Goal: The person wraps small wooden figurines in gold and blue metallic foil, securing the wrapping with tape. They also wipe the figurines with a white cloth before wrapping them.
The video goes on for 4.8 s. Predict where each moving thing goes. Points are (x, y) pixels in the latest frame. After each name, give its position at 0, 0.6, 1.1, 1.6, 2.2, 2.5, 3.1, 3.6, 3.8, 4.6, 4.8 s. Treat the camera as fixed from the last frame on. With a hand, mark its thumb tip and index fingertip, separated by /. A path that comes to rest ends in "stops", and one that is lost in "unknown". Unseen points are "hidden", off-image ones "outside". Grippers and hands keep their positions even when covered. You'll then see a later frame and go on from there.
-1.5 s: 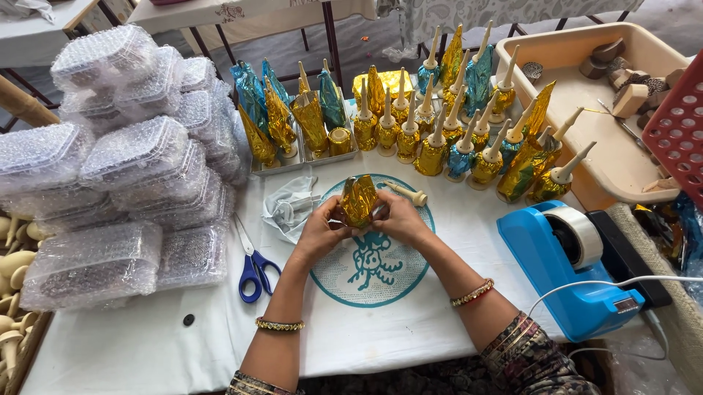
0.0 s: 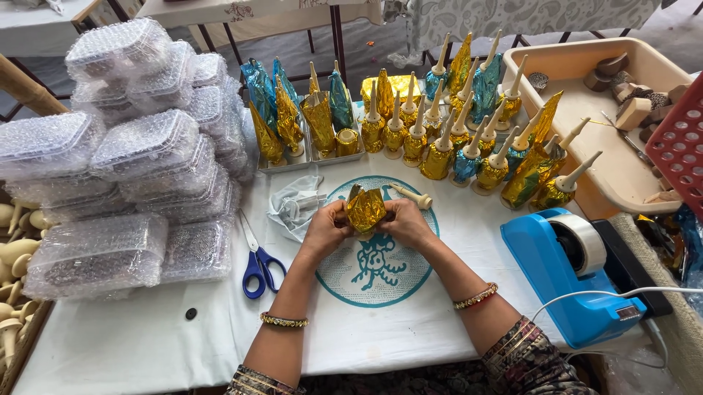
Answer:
gold foil-wrapped wooden figurine body: (365, 212) (362, 214) (364, 214) (362, 201) (357, 200) (356, 199) (359, 200) (363, 210) (360, 212) (365, 222) (363, 223)
left hand: (360, 229)/(359, 215) (351, 226)/(357, 222) (355, 223)/(351, 218) (356, 217)/(357, 214) (367, 227)/(369, 218) (365, 224)/(367, 212) (367, 226)/(366, 213) (368, 229)/(367, 187) (375, 240)/(377, 202) (376, 228)/(372, 214) (373, 224)/(370, 217)
right hand: (375, 224)/(371, 221) (371, 223)/(367, 218) (374, 224)/(368, 221) (368, 221)/(363, 219) (370, 219)/(368, 209) (372, 218)/(367, 213) (374, 222)/(370, 212) (382, 215)/(381, 212) (376, 219)/(377, 216) (374, 218)/(374, 206) (379, 216)/(374, 207)

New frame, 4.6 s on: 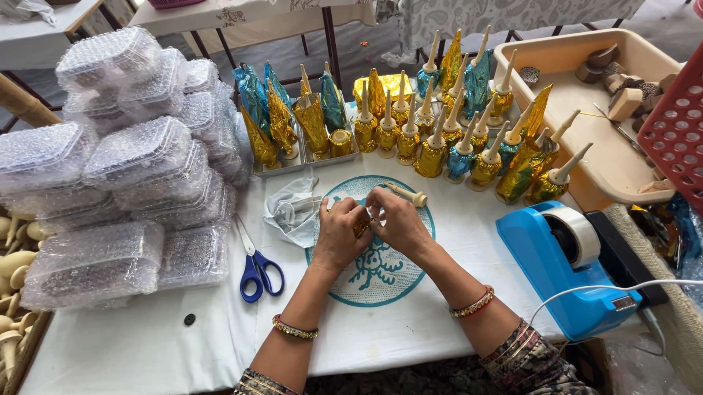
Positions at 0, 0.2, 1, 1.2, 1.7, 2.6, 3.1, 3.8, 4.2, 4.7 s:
piece of clear tape: hidden hidden hidden (604, 277) (608, 267) (617, 301) (367, 221) hidden hidden hidden
left hand: (371, 228)/(367, 215) (369, 225)/(366, 218) (361, 224)/(355, 222) (361, 225)/(355, 223) (360, 225)/(355, 224) (366, 221)/(356, 218) stops
right hand: (370, 219)/(369, 207) (374, 217)/(369, 208) (655, 270)/(650, 264) (618, 274)/(612, 274) (625, 272)/(626, 254) (617, 303)/(638, 278) (371, 222)/(370, 216) (367, 215)/(370, 217) (366, 212)/(370, 214) (355, 210)/(357, 208)

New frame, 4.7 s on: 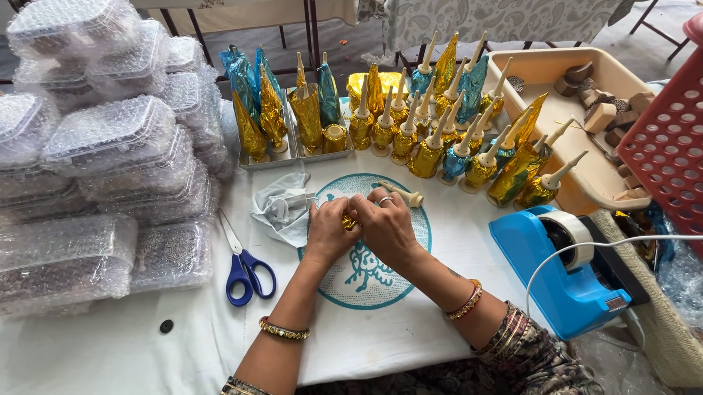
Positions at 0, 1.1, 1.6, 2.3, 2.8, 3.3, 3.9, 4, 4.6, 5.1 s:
gold foil-wrapped wooden figurine body: (349, 222) (352, 219) (351, 220) (352, 220) (351, 220) (350, 219) (348, 218) (344, 225) (352, 199) (355, 202)
left hand: (361, 222)/(351, 217) (359, 224)/(348, 205) (360, 224)/(351, 203) (360, 223)/(352, 202) (361, 223)/(352, 202) (363, 223)/(351, 201) (358, 225)/(348, 187) (352, 219)/(337, 172) (347, 201)/(346, 193) (357, 204)/(339, 173)
right hand: (353, 209)/(356, 208) (372, 214)/(362, 208) (361, 212)/(363, 210) (360, 213)/(365, 211) (360, 212)/(360, 210) (359, 220)/(358, 218) (363, 226)/(352, 208) (366, 220)/(355, 203) (356, 227)/(359, 189) (359, 219)/(362, 190)

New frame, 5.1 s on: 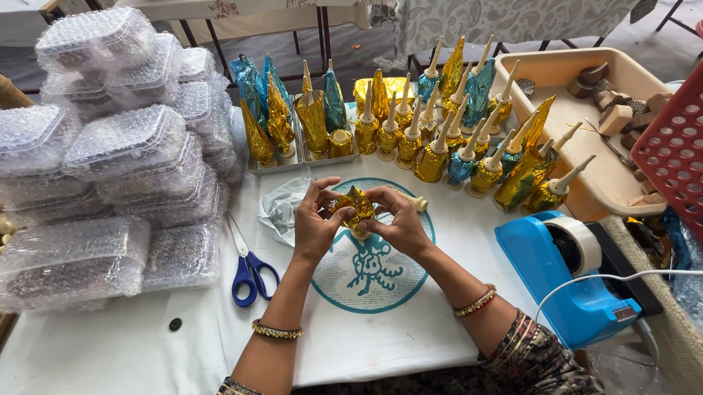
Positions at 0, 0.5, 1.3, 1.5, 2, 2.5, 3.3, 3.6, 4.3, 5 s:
gold foil-wrapped wooden figurine body: (355, 210) (356, 222) (357, 223) (357, 226) (357, 230) (359, 227) (357, 219) (357, 220) (360, 224) (360, 218)
left hand: (356, 211)/(339, 181) (348, 211)/(338, 185) (352, 205)/(345, 192) (351, 205)/(343, 197) (353, 218)/(354, 208) (355, 214)/(351, 213) (353, 208)/(342, 202) (344, 208)/(352, 202) (355, 214)/(360, 210) (351, 233)/(359, 201)
right hand: (358, 226)/(362, 198) (364, 216)/(360, 212) (353, 226)/(357, 215) (354, 223)/(356, 218) (357, 218)/(361, 207) (361, 214)/(364, 212) (350, 234)/(358, 206) (348, 238)/(353, 217) (349, 238)/(356, 213) (358, 227)/(363, 209)

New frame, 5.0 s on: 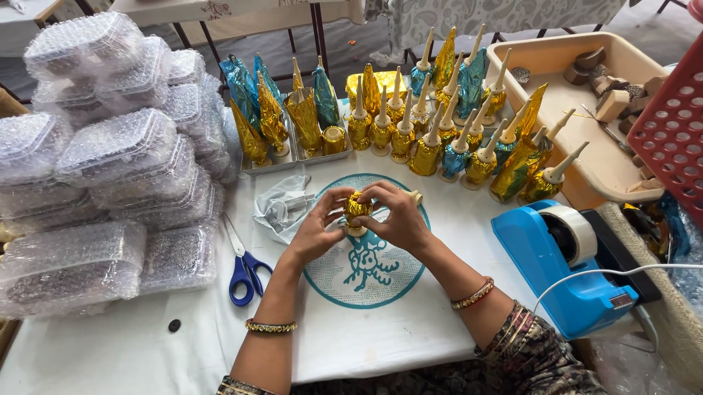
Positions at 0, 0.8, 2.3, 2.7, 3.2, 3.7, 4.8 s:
pointed wooden spire top: (413, 197) (413, 197) hidden (386, 179) (345, 192) (338, 194) (344, 196)
left hand: (348, 227)/(355, 195) (351, 232)/(354, 211) (363, 224)/(355, 204) (361, 229)/(352, 207) (361, 230)/(348, 206) (362, 233)/(348, 199) (369, 219)/(360, 193)
right hand: (354, 221)/(358, 202) (362, 221)/(362, 202) (364, 208)/(364, 182) (389, 186)/(386, 171) (350, 194)/(346, 182) (342, 198)/(343, 188) (350, 204)/(346, 196)

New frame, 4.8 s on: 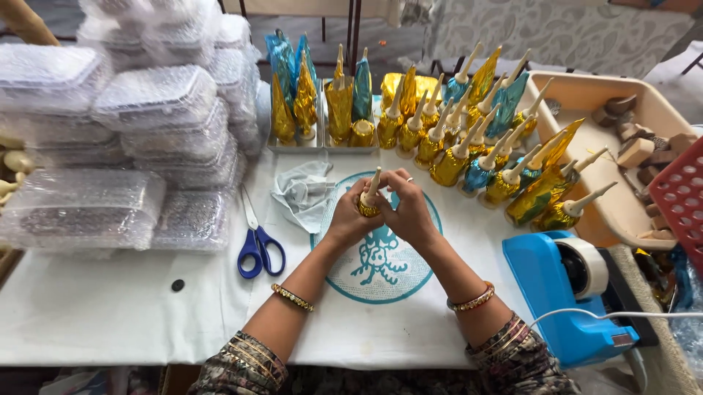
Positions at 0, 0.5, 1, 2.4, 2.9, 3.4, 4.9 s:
gold foil-wrapped wooden figurine body: (368, 206) (370, 209) (374, 206) (450, 187) (472, 190) (466, 188) (467, 194)
pointed wooden spire top: (373, 187) (375, 189) (375, 187) (461, 160) (487, 166) stops
left hand: (388, 215)/(383, 187) (380, 235)/(371, 161) (380, 202)/(386, 179) (372, 197)/(374, 182) (372, 197)/(375, 184) (372, 199)/(377, 186) (364, 212)/(353, 181)
right hand: (374, 197)/(371, 188) (367, 218)/(371, 196) (368, 220)/(373, 192) (437, 194)/(458, 170) (458, 195)/(486, 178) (452, 198)/(480, 176) (362, 261)/(356, 227)

